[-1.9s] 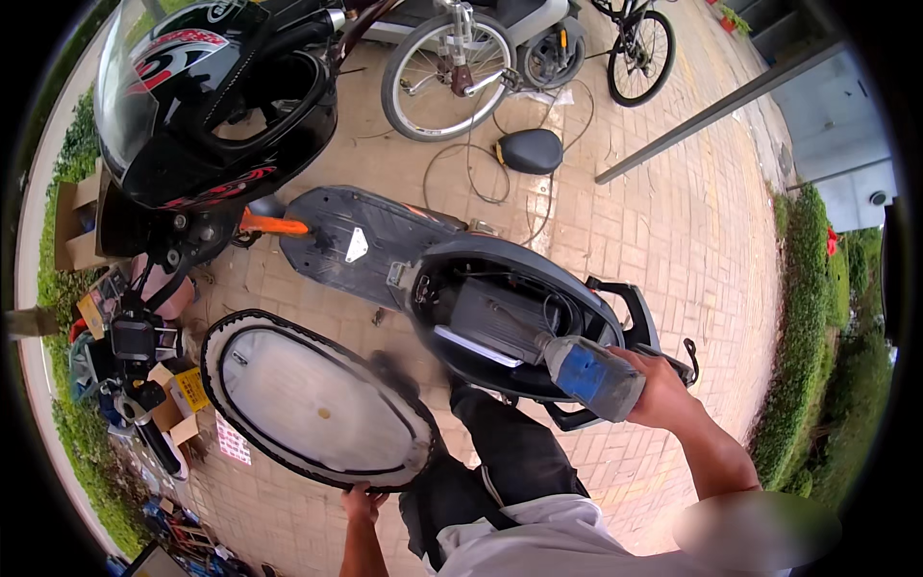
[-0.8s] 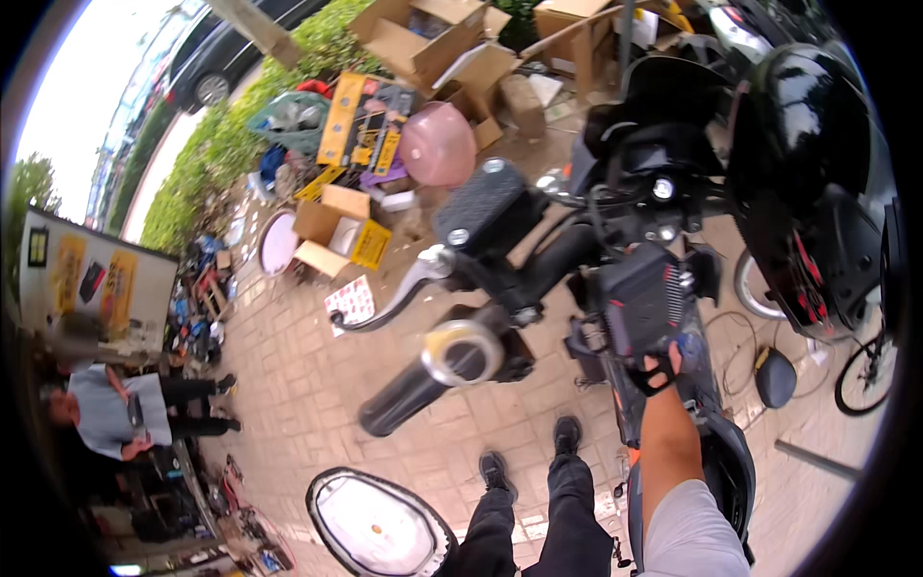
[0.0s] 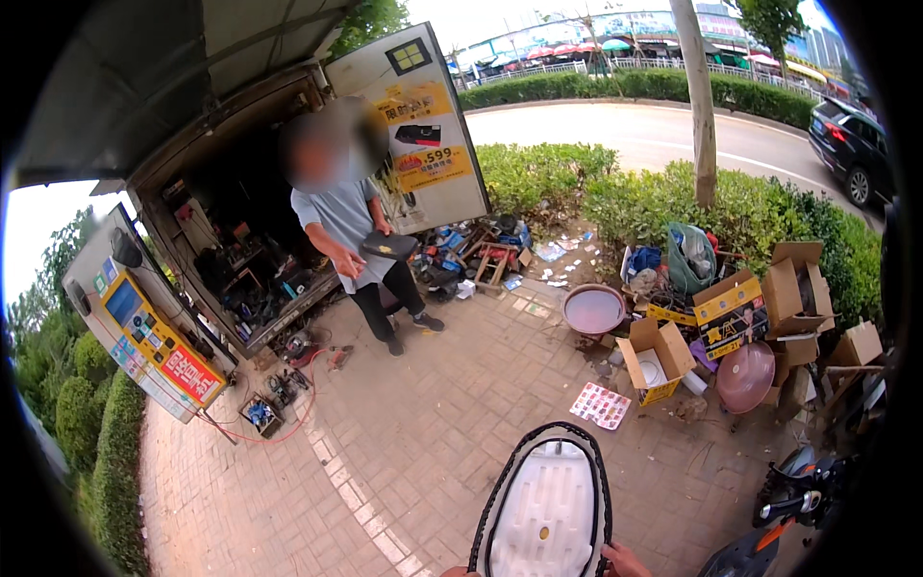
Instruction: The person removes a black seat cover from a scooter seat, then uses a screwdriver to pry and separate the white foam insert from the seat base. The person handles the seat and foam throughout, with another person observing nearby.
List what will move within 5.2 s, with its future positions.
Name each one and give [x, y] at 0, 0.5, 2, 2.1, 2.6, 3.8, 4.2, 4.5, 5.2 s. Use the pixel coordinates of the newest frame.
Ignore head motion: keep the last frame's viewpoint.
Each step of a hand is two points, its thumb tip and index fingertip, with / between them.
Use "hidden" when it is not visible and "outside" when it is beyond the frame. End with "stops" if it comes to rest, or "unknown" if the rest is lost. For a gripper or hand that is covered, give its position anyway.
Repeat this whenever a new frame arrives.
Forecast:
large black scooter seat with white underside: [544, 512] [426, 419] [288, 336] [288, 327] [300, 290] [312, 314] [320, 335] [312, 324] [314, 295]
left hand: outside [384, 493]/[391, 493] [273, 354]/[274, 359] [274, 344]/[277, 347] [288, 310]/[291, 313] [332, 314]/[336, 323] [345, 335]/[347, 344] [335, 325]/[335, 333] [341, 293]/[338, 299]
right hand: [603, 551]/[605, 558] [483, 453]/[484, 443] [337, 305]/[341, 303] [341, 287]/[344, 286] [317, 274]/[322, 280] [316, 296]/[318, 300] [323, 319]/[325, 322] [314, 310]/[314, 315] [317, 296]/[315, 301]

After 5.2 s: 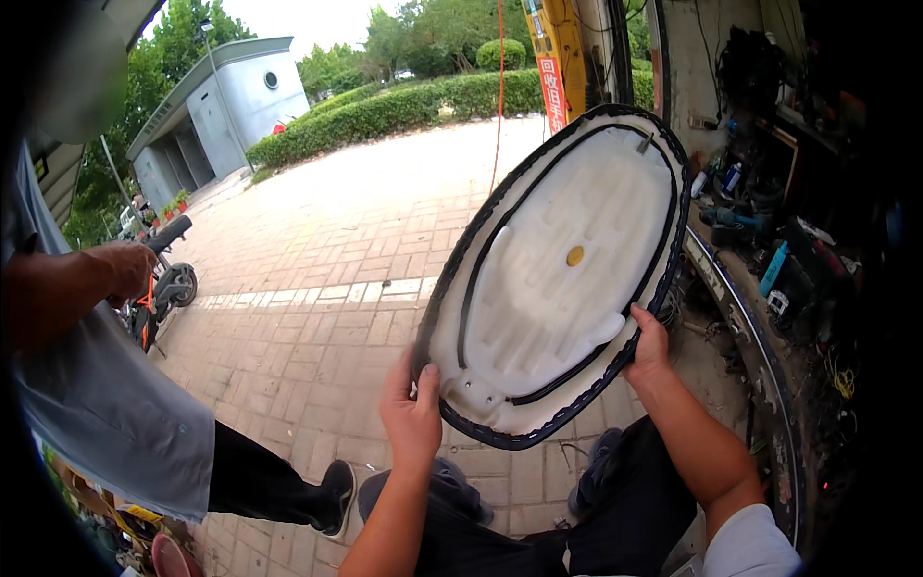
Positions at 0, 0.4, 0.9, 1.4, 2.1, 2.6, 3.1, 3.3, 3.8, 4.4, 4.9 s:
large black scooter seat with white underside: [555, 274] [572, 288] [511, 301] [453, 308] [451, 277] [573, 260] [789, 360] [831, 441] [751, 569] outside [685, 558]
left hand: [431, 366]/[415, 345] [438, 418]/[425, 394] [394, 387]/[373, 370] [334, 398]/[322, 387] [288, 395]/[278, 380] [396, 370]/[397, 352] [669, 389]/[677, 360] [735, 493]/[756, 445] [543, 351]/[544, 329] [385, 443]/[373, 426] [429, 558]/[390, 535]
right hand: [631, 305]/[619, 298] [627, 322]/[608, 314] [579, 333]/[560, 329] [535, 338]/[514, 334] [508, 335]/[497, 329] [636, 333]/[625, 339] [840, 412]/[830, 415] unknown

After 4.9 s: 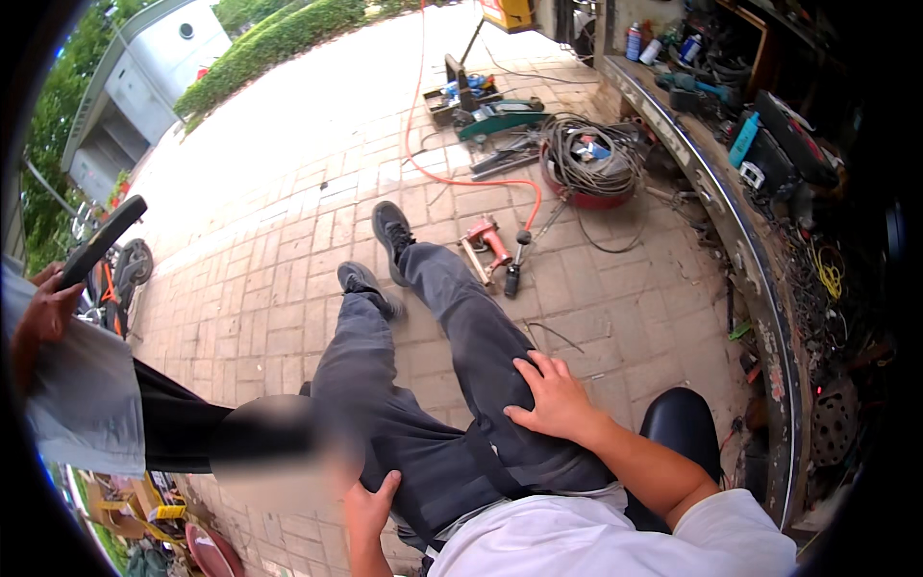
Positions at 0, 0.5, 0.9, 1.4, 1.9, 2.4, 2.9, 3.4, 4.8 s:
red pneumatic staple gun: [485, 248] [485, 248] [485, 248] [485, 248] [496, 265] [386, 359] [410, 403] [347, 383] [333, 291]
orange air hose with coupler: [469, 183] [469, 183] [469, 183] [469, 183] [469, 183] [469, 183] [445, 187] [426, 184] [434, 184]
left hand: [397, 476]/[355, 455] [366, 493]/[362, 492] [335, 504]/[331, 494] [322, 409]/[323, 400] [400, 363]/[404, 366] [370, 362]/[380, 368] [387, 411]/[398, 413] [332, 408]/[352, 408] [326, 318]/[344, 320]
right hand: [514, 411]/[522, 363] [564, 396]/[565, 373] [572, 442]/[558, 418] [553, 300]/[559, 292] [501, 270]/[515, 260] [478, 305]/[472, 303] [471, 303]/[462, 291] [423, 310]/[429, 299] [452, 265]/[465, 264]

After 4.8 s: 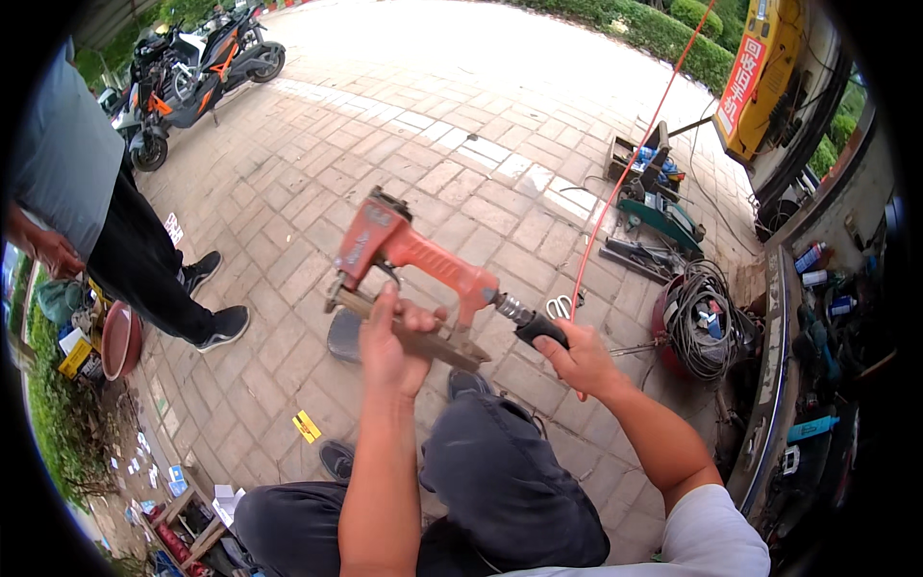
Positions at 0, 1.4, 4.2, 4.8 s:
red pneumatic staple gun: [411, 277] [529, 323] hidden hidden
orange air hose with coupler: [588, 252] [594, 216] stops
small torn black cushion with yellow foam: [346, 336] [347, 362] hidden hidden
left hand: [381, 289]/[397, 307] [330, 549]/[325, 544] outside unknown
right hand: [537, 342]/[546, 346] [405, 376]/[403, 358] unknown

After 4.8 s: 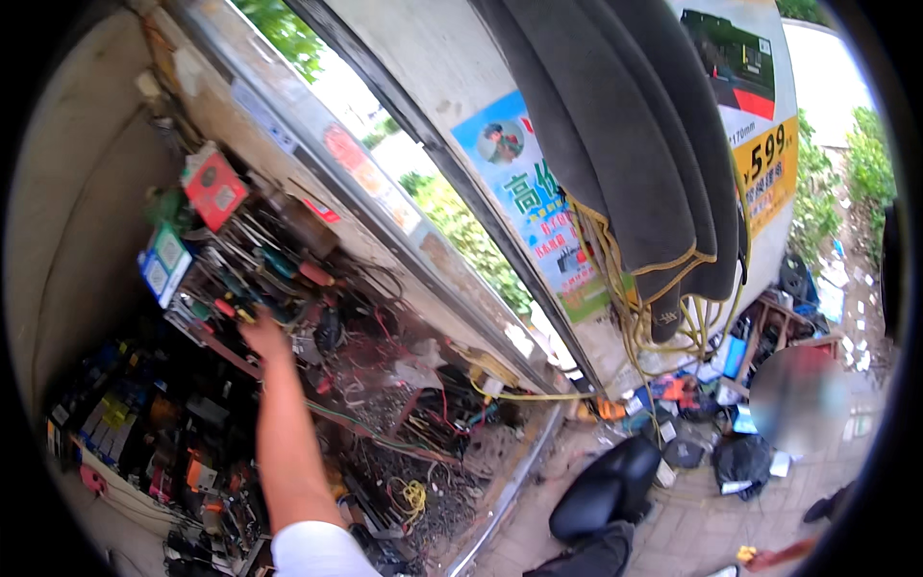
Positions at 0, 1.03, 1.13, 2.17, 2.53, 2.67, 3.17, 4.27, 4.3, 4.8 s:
dark-handled screwdriver: [248, 317] [665, 566] [674, 565] hidden hidden hidden hidden outside hidden hidden
left hand: [260, 318]/[250, 317] [663, 571]/[666, 565] [671, 573]/[677, 567] outside outside outside unknown
right hand: outside [679, 563]/[675, 556] [692, 560]/[688, 554] unknown

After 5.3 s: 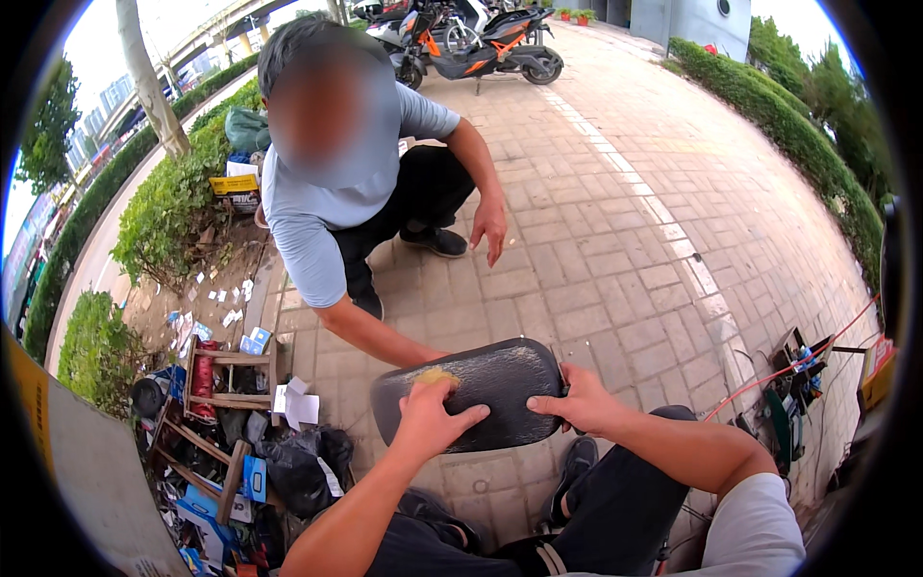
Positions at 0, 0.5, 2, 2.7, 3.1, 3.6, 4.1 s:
small torn black cushion with yellow foam: [469, 397] [464, 398] [481, 405] [573, 302] [523, 358] [497, 435] [490, 435]
dark-handled screwdriver: [567, 404] hidden [543, 411] [577, 345] [570, 381] [541, 389] hidden
left hand: [481, 412]/[453, 396] [479, 406]/[461, 405] [528, 439]/[505, 429] [496, 411]/[486, 394] [523, 413]/[518, 392] [492, 445]/[485, 436] [494, 457]/[483, 437]
right hand: [528, 403]/[539, 387] [512, 398]/[526, 385] [496, 398]/[516, 403] [564, 310]/[562, 323] [548, 335]/[540, 349] [537, 428]/[514, 381] [503, 449]/[498, 424]

